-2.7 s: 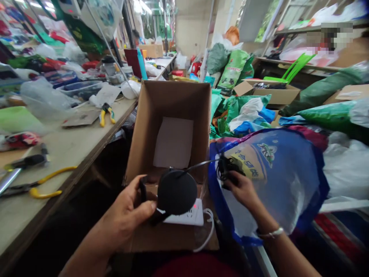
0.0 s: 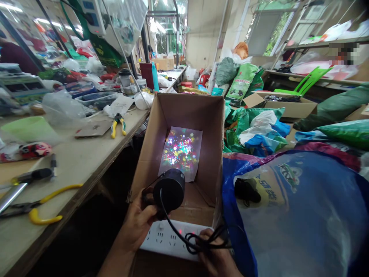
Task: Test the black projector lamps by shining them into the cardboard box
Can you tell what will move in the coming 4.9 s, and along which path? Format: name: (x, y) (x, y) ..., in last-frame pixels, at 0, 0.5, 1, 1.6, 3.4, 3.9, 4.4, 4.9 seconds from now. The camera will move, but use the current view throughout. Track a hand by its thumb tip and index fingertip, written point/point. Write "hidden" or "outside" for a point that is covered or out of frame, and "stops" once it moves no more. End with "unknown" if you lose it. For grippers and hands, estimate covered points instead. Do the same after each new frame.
black projector lamp: (170, 190) (179, 198) (200, 219) (218, 252) hidden hidden hidden hidden
black projector lamp: hidden hidden hidden hidden hidden hidden (301, 233) (258, 271)
left hand: (162, 205)/(155, 190) (168, 216)/(168, 204) (186, 260)/(196, 240) (188, 270)/(199, 243) unknown
right hand: (204, 248)/(195, 246) (200, 235)/(203, 239) (211, 243)/(212, 210) outside/(222, 227) unknown

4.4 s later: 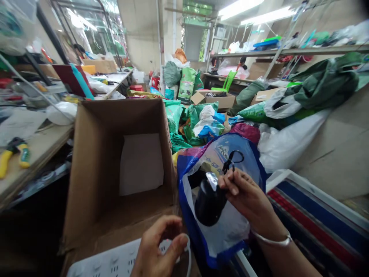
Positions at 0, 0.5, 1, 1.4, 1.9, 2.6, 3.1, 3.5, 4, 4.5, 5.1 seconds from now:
black projector lamp: (210, 202) (186, 251) (163, 235) (168, 244) (173, 238) (141, 233) (98, 232) (98, 232) (96, 231) (112, 225) (123, 219)
left hand: (183, 230)/(179, 216) (181, 237)/(179, 223) (153, 218)/(171, 218) (174, 252)/(170, 232) (156, 270)/(161, 222) outside/(105, 246) outside/(57, 265) outside/(61, 269) (67, 276)/(67, 228) (81, 268)/(78, 221) (103, 253)/(99, 219)
right hand: (235, 173)/(229, 179) (198, 219)/(193, 232) (186, 212)/(178, 231) (182, 210)/(164, 214) unknown

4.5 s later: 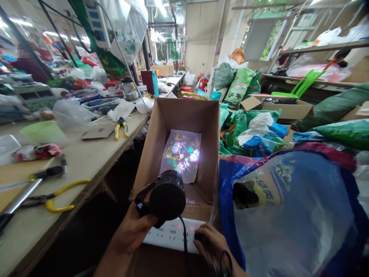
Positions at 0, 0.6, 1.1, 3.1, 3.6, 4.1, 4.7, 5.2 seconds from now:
black projector lamp: (168, 196) (174, 195) (180, 203) hidden hidden hidden hidden hidden
black projector lamp: hidden hidden hidden hidden hidden hidden (275, 224) outside
blue woven plastic sack: (289, 212) (289, 212) (289, 212) (286, 214) (276, 188) (277, 199) (290, 227) (290, 227)
left hand: (158, 213)/(153, 182) (165, 212)/(162, 186) (174, 227)/(177, 200) (223, 218)/(229, 232) (219, 215)/(220, 227) (216, 216)/(225, 221) (240, 226)/(236, 215) outside/(257, 244)
right hand: (197, 242)/(194, 237) (198, 238)/(194, 238) (198, 234)/(198, 241) unknown

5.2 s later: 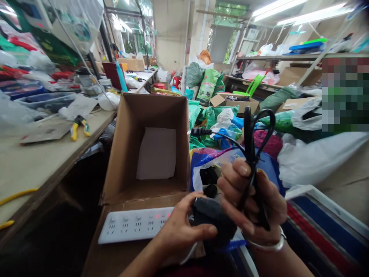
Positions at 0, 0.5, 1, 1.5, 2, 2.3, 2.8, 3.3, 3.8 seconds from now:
black projector lamp: (213, 221) (200, 265) (184, 264) (139, 229) (136, 206) (142, 209) (150, 213) (155, 209) (157, 211)
left hand: (222, 241)/(211, 207) outside/(200, 253) outside/(167, 251) (103, 255)/(102, 246) (101, 240)/(99, 229) (112, 241)/(107, 231) (124, 239)/(116, 231) (132, 232)/(129, 219) (132, 236)/(131, 214)
right hand: (264, 169)/(251, 171) (215, 159)/(205, 167) (246, 139)/(232, 138) (213, 203)/(213, 195) (177, 217)/(174, 217) (177, 215)/(172, 213) (179, 227)/(168, 222) (175, 222)/(172, 221) (174, 219)/(170, 218)

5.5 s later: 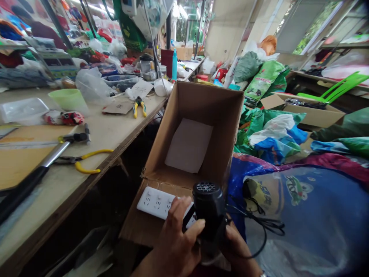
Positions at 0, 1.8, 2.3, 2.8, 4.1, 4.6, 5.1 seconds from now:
black projector lamp: hidden hidden hidden (266, 207) (235, 256) (175, 195) (171, 194)
left hand: (192, 238)/(204, 222) (233, 230)/(229, 208) unknown

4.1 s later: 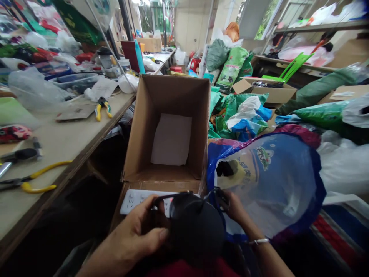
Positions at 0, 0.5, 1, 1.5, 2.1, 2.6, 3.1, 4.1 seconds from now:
black projector lamp: (196, 229) (151, 190) (148, 190) (166, 197) (170, 194) (170, 194) (172, 195) (185, 205)
left hand: (171, 226)/(164, 215) (130, 203)/(132, 188) (130, 201)/(129, 189) (144, 205)/(143, 195) (148, 200)/(148, 194) (149, 200)/(147, 195) (151, 203)/(150, 195) (172, 224)/(174, 194)

